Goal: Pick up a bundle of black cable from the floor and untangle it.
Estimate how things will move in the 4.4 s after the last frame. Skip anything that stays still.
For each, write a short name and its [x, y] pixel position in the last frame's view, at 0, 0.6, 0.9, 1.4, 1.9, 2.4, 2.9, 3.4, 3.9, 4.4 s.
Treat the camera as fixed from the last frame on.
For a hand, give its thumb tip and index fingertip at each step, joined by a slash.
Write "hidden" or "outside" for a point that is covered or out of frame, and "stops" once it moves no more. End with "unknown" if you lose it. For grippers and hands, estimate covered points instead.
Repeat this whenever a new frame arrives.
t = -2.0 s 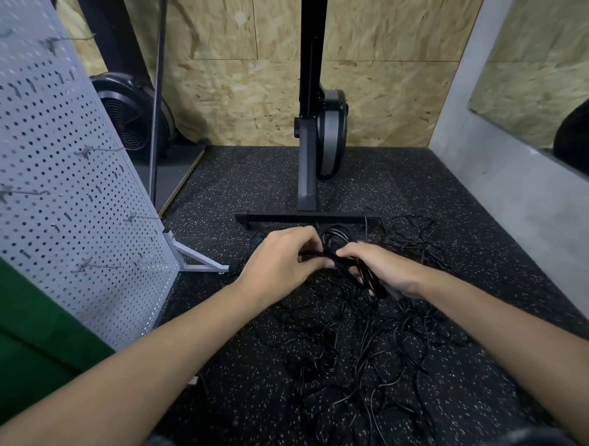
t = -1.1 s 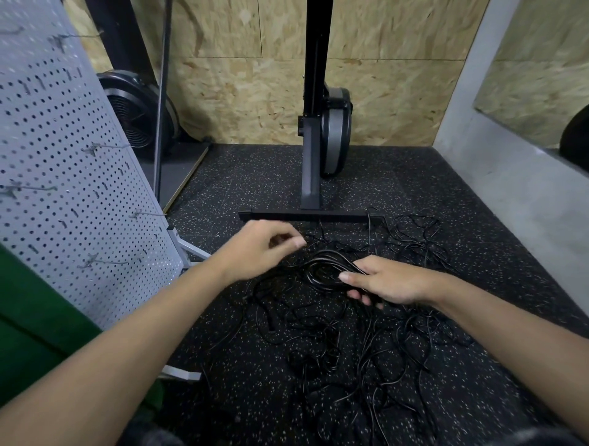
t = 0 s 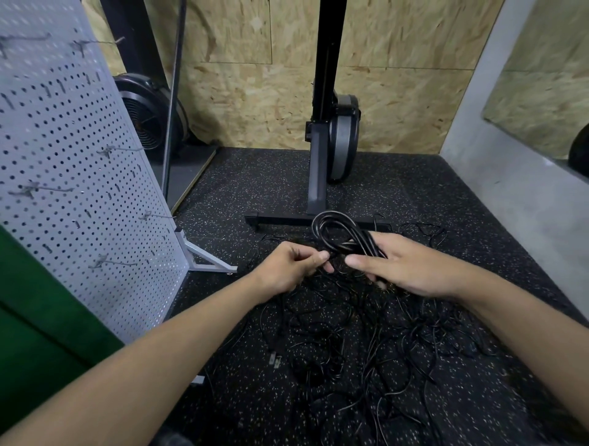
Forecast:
coiled black power cable with plug: [352, 241] [364, 253] [345, 288] [351, 241] [372, 249] [364, 253] [330, 280] [333, 279] [345, 265] [343, 265]
left hand: [326, 252]/[332, 270] [351, 279]/[348, 277] [352, 265]/[341, 256] [328, 255]/[333, 262] [359, 279]/[363, 276] [367, 248]/[361, 250] [340, 228]/[324, 244] [331, 242]/[326, 259] [330, 254]/[335, 252] [334, 265]/[329, 259]
right hand: [344, 258]/[340, 265] [382, 262]/[387, 260] [366, 297]/[360, 290] [354, 260]/[354, 252] [399, 267]/[390, 249] [387, 268]/[378, 254] [330, 303]/[340, 267] [337, 299]/[331, 254] [341, 284]/[344, 251] [347, 264]/[340, 255]

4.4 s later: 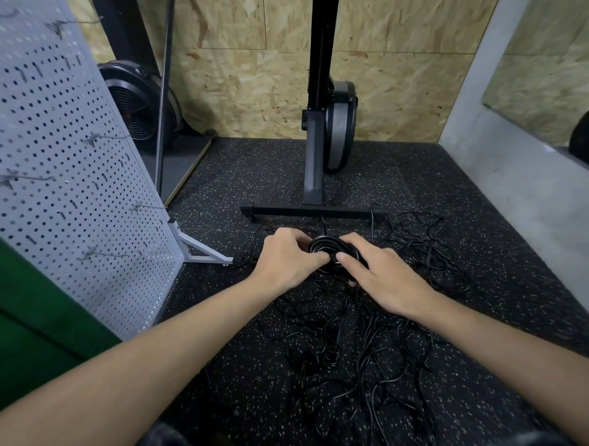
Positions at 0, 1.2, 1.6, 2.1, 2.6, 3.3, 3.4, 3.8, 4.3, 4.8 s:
coiled black power cable with plug: [335, 254] [334, 257] [333, 259] [332, 260] [335, 268] [345, 253] [349, 252] [343, 258] [335, 256] [333, 264]
left hand: [325, 253]/[321, 248] [317, 270]/[322, 261] [319, 274]/[317, 263] [317, 274]/[320, 261] [320, 276]/[324, 264] [317, 236]/[324, 238] [329, 238]/[333, 239] [333, 262]/[325, 237] [305, 243]/[303, 238] [308, 261]/[297, 265]
right hand: [339, 252]/[332, 244] [340, 255]/[333, 254] [341, 257]/[332, 256] [340, 258]/[331, 257] [345, 266]/[331, 263] [344, 249]/[338, 230] [349, 249]/[342, 232] [327, 297]/[332, 232] [346, 277]/[346, 247] [342, 287]/[342, 265]

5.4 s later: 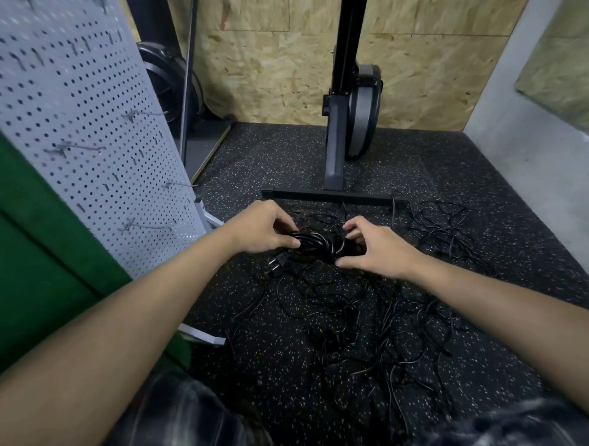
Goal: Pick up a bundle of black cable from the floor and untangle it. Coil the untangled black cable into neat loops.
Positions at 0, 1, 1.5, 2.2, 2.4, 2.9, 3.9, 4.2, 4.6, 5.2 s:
coiled black power cable with plug: [322, 246] [221, 289] [218, 288] [218, 288] [218, 288] hidden hidden hidden hidden hidden
tangled black cable with connector: hidden [274, 276] [285, 278] [303, 282] [305, 278] [332, 242] [366, 226] [362, 227] [354, 229] [350, 228]
left hand: [299, 244]/[299, 237] [211, 296]/[209, 291] [258, 290]/[264, 276] [289, 269]/[285, 266] [291, 261]/[287, 262] [319, 227]/[321, 238] [367, 235]/[364, 234] [332, 212]/[343, 224] [338, 228]/[334, 198] [340, 228]/[347, 231]
right hand: [335, 265]/[341, 230] [290, 290]/[291, 270] [304, 295]/[305, 276] [323, 299]/[321, 285] [328, 295]/[327, 283] [345, 249]/[345, 248] [368, 214]/[361, 211] [376, 213]/[362, 212] [381, 206]/[366, 224] [406, 177]/[385, 190]

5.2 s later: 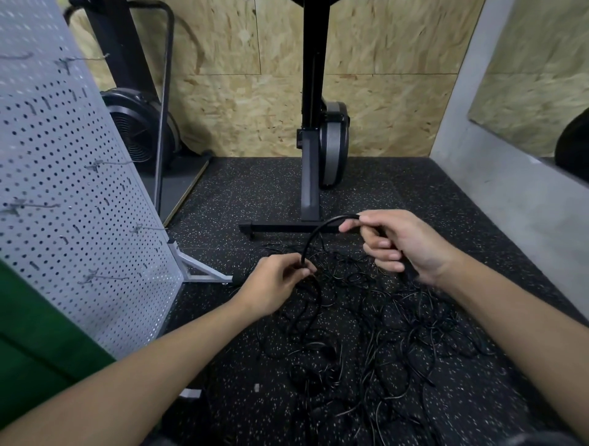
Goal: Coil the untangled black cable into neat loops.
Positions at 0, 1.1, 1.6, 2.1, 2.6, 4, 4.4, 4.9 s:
tangled black cable with connector: [313, 271] [343, 270] [335, 262] [326, 260] [326, 273] [345, 238] [354, 258] [356, 263]
left hand: [306, 270]/[312, 272] [305, 238]/[301, 249] [304, 225]/[311, 234] [278, 223]/[291, 230] [320, 286]/[307, 221] [316, 253]/[309, 261] [364, 303]/[349, 309] [331, 325]/[339, 318]
right hand: [359, 220]/[341, 233] [378, 259]/[381, 254] [330, 289]/[328, 268] [328, 277]/[345, 299] [334, 288]/[340, 298] [345, 237]/[344, 256] [339, 230]/[337, 249] [350, 233]/[346, 250]

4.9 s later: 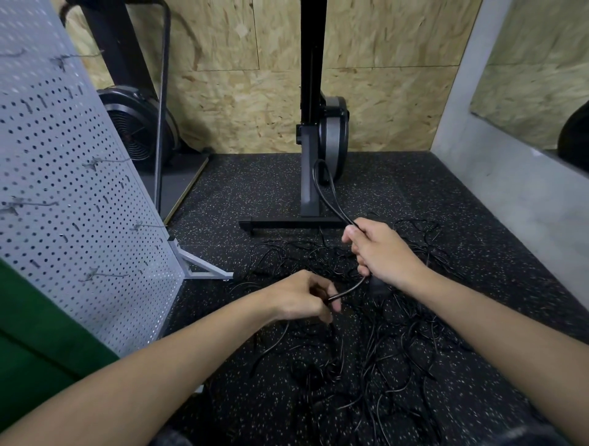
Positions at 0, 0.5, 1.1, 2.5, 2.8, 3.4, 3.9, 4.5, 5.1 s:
tangled black cable with connector: [354, 257] [351, 267] [330, 279] [329, 278] [327, 275] [321, 273] [329, 279] [333, 275] [339, 267]
left hand: [330, 319]/[338, 312] [326, 304]/[324, 302] [327, 283]/[326, 273] [278, 284]/[281, 300] [285, 267]/[289, 305] [274, 275]/[282, 315] [305, 254]/[304, 239] [307, 270]/[312, 286] [306, 283]/[314, 277]
right hand: [348, 228]/[344, 244] [363, 241]/[352, 252] [338, 287]/[353, 301] [359, 271]/[375, 286] [358, 270]/[368, 286] [359, 270]/[378, 280] [348, 274]/[359, 291] [356, 267]/[357, 284] [374, 265]/[366, 278]

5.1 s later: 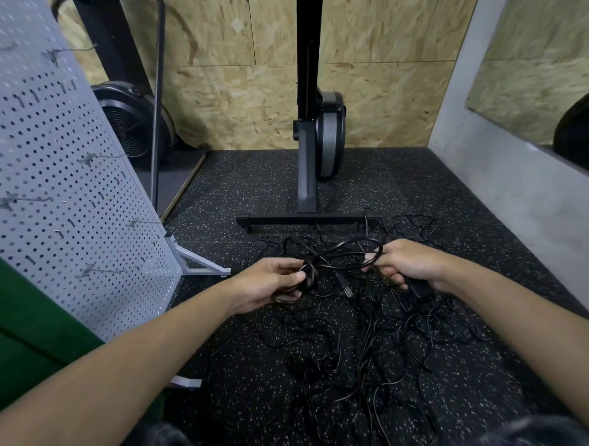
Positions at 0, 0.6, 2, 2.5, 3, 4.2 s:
tangled black cable with connector: [335, 261] [335, 264] [343, 252] [342, 253] [337, 255] [336, 254]
left hand: [302, 277]/[310, 271] [312, 275]/[314, 262] [330, 253]/[325, 260] [350, 275]/[334, 264] [330, 277]/[317, 272] [331, 277]/[329, 272]
right hand: [369, 259]/[362, 272] [332, 265]/[354, 257] [347, 232]/[351, 243] [349, 233]/[349, 245] [345, 244]/[344, 254] [343, 235]/[340, 255]

